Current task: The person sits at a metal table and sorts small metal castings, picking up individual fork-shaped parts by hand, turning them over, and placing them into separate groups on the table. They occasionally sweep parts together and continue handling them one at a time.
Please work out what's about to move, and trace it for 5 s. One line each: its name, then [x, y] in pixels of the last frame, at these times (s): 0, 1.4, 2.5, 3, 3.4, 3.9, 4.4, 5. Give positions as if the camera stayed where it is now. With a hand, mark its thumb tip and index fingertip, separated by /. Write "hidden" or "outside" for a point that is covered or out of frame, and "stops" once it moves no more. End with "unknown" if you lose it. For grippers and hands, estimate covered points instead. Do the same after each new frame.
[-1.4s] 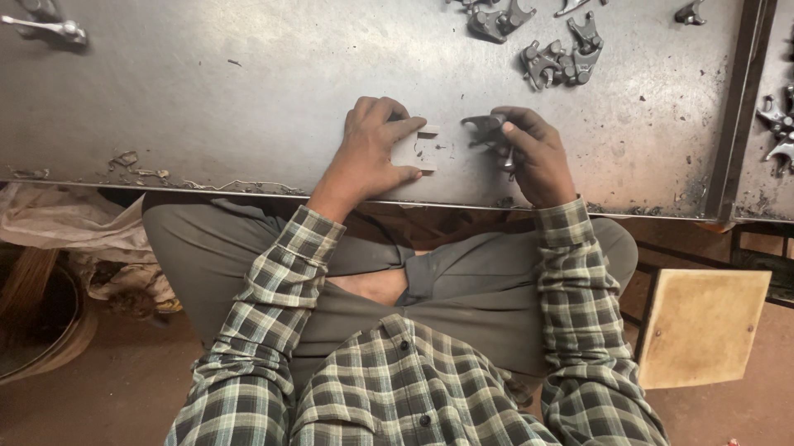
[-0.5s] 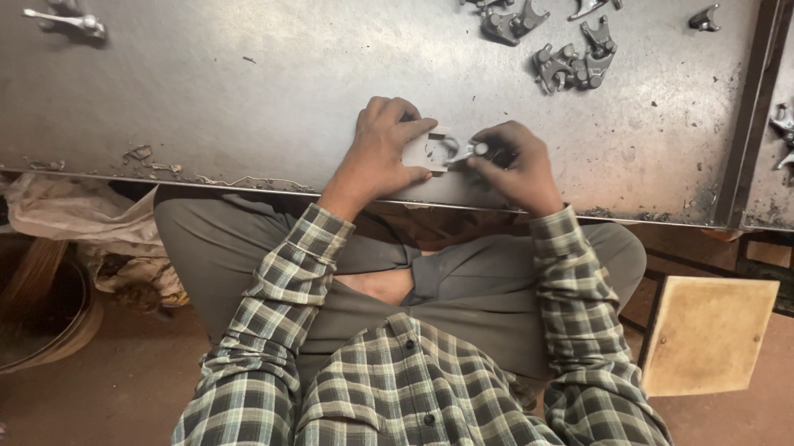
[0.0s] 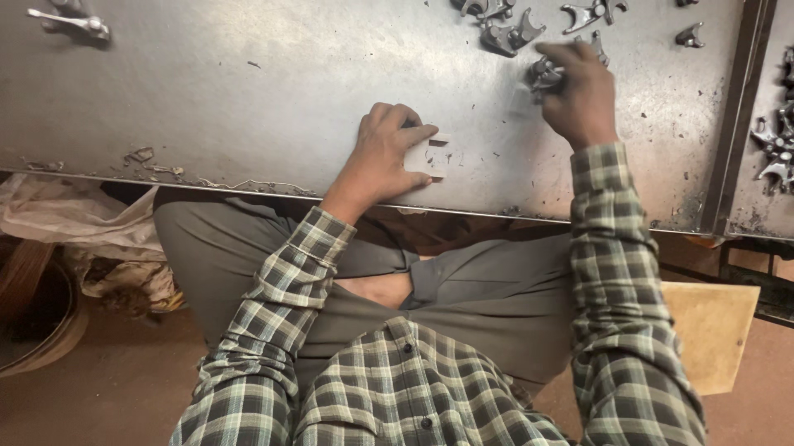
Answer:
grey metal fork casting: [545, 76] [517, 148] hidden hidden hidden hidden hidden hidden
grey metal fork casting: [562, 80] [562, 80] [535, 119] [486, 160] [460, 156] [451, 153] [495, 169] hidden
left hand: [426, 184]/[434, 133] [429, 181]/[437, 134] [431, 179]/[438, 134] [431, 181]/[438, 132] [431, 180]/[439, 132] [427, 179]/[436, 131] [401, 181]/[411, 132] [384, 167]/[389, 120]
right hand: [539, 87]/[545, 57] [509, 151]/[510, 133] [535, 121]/[543, 100] [495, 170]/[499, 146] [473, 173]/[480, 150] [463, 172]/[464, 144] [512, 178]/[507, 153] [462, 141]/[491, 103]

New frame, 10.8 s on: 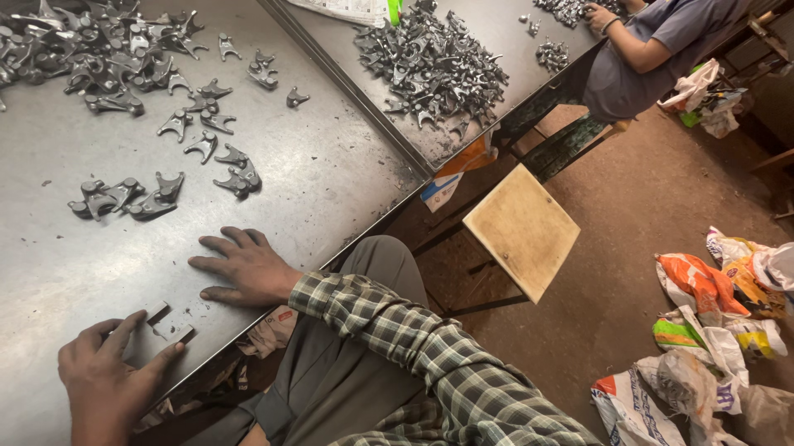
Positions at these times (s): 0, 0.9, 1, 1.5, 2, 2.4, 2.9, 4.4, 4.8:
grey metal fork casting: hidden hidden hidden [255, 236] [237, 277] [236, 285] [230, 293] hidden hidden
grey metal fork casting: hidden hidden hidden hidden hidden [266, 234] [266, 234] [274, 235] [257, 262]
left hand: [180, 351]/[143, 321] [227, 335]/[191, 305] [229, 333]/[193, 304] [230, 329]/[194, 300] [229, 331]/[191, 301] [232, 328]/[195, 297] [228, 328]/[196, 293] [227, 322]/[198, 285] [223, 324]/[194, 289]
right hand: [203, 299]/[190, 259] [132, 204]/[121, 165] [136, 207]/[127, 180] [249, 226]/[237, 206] [236, 280]/[234, 269] [255, 286]/[240, 268] [253, 282]/[238, 272] [274, 247]/[277, 230] [263, 270]/[255, 248]

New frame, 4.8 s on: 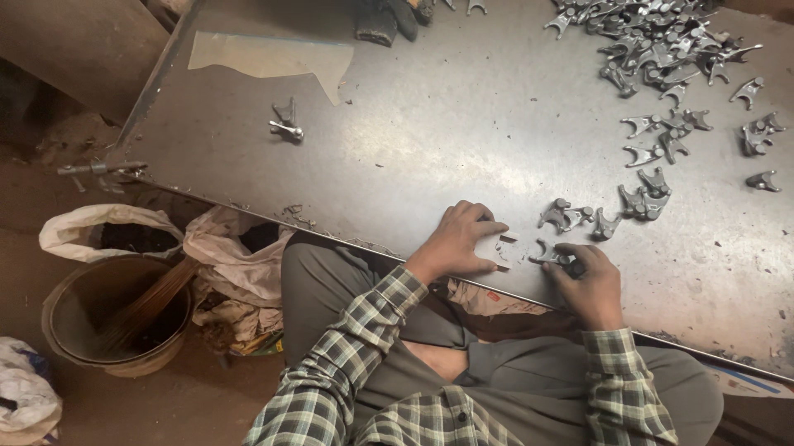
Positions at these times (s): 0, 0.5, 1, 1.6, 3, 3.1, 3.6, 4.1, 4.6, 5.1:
grey metal fork casting: [604, 224] [604, 224] [604, 224] [604, 224] [521, 257] [520, 256] [529, 260] hidden hidden hidden
grey metal fork casting: [551, 256] [540, 255] [517, 259] [510, 257] hidden hidden hidden hidden hidden hidden
grey metal fork casting: [578, 216] [578, 216] [578, 216] [578, 216] [578, 216] [578, 216] [578, 216] [581, 220] [573, 258] [547, 261]
right hand: [547, 266]/[560, 246] [540, 267]/[552, 248] [528, 268]/[537, 252] [519, 271]/[527, 254] [531, 272]/[535, 253] [530, 272]/[533, 252] [538, 271]/[542, 250] [588, 228]/[598, 209] [581, 270]/[592, 255] [559, 275]/[570, 257]

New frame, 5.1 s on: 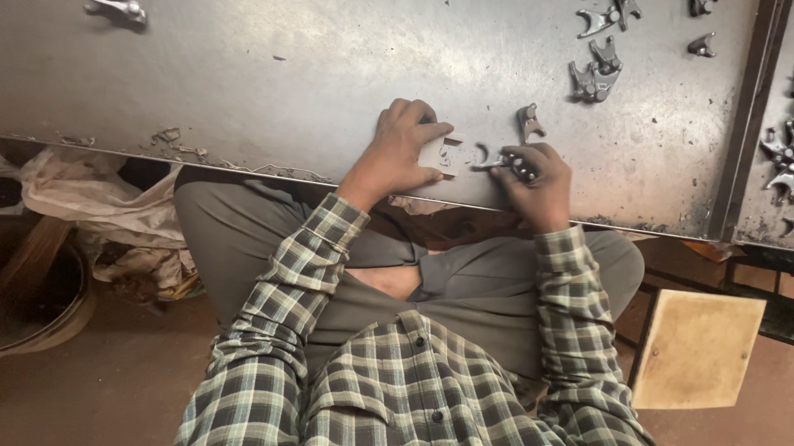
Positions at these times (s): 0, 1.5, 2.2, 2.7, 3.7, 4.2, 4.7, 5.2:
grey metal fork casting: [530, 123] [530, 123] [518, 150] [478, 150] hidden hidden hidden hidden
grey metal fork casting: [602, 84] [602, 84] [602, 84] [602, 84] [504, 149] [464, 156] [464, 158] hidden
grey metal fork casting: [583, 81] [583, 81] [583, 81] [583, 81] [583, 81] [583, 81] [583, 81] [598, 88]
left hand: [438, 181]/[449, 132] [419, 181]/[430, 131] [425, 182]/[436, 133] [430, 182]/[441, 134] [433, 174]/[444, 128] [432, 177]/[443, 129] [429, 179]/[441, 131] [427, 182]/[438, 133]
right hand: [501, 169]/[512, 150] [643, 129]/[634, 104] [483, 168]/[489, 147] [462, 170]/[468, 151] [494, 155]/[505, 135] [468, 167]/[476, 144] [471, 167]/[476, 143] [584, 98]/[604, 102]

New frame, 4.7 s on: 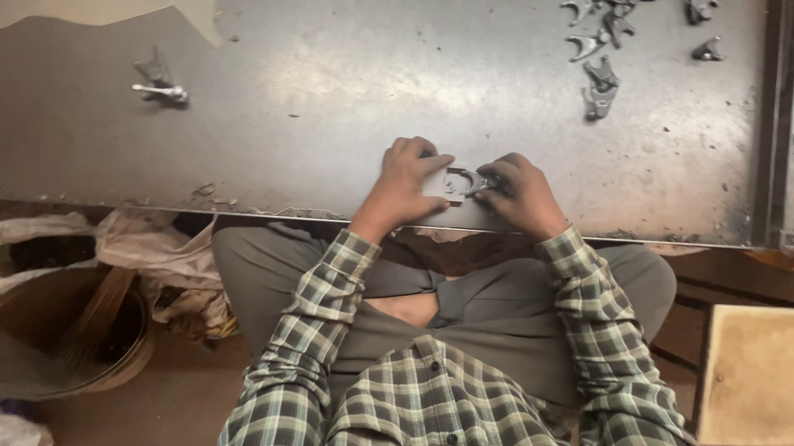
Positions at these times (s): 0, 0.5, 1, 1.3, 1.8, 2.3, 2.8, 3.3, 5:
grey metal fork casting: [599, 103] [604, 103] [541, 152] [488, 183] [464, 180] [609, 121] hidden hidden hidden
grey metal fork casting: [603, 74] [603, 74] [603, 74] [603, 74] [603, 74] [603, 74] [606, 76] [517, 174] hidden
right hand: [485, 192]/[488, 169] [595, 115]/[617, 116] [540, 159]/[553, 146] [492, 193]/[502, 177] [476, 192]/[486, 176] [616, 141]/[602, 127] [605, 83]/[622, 75] [523, 181]/[527, 167] [564, 31]/outside

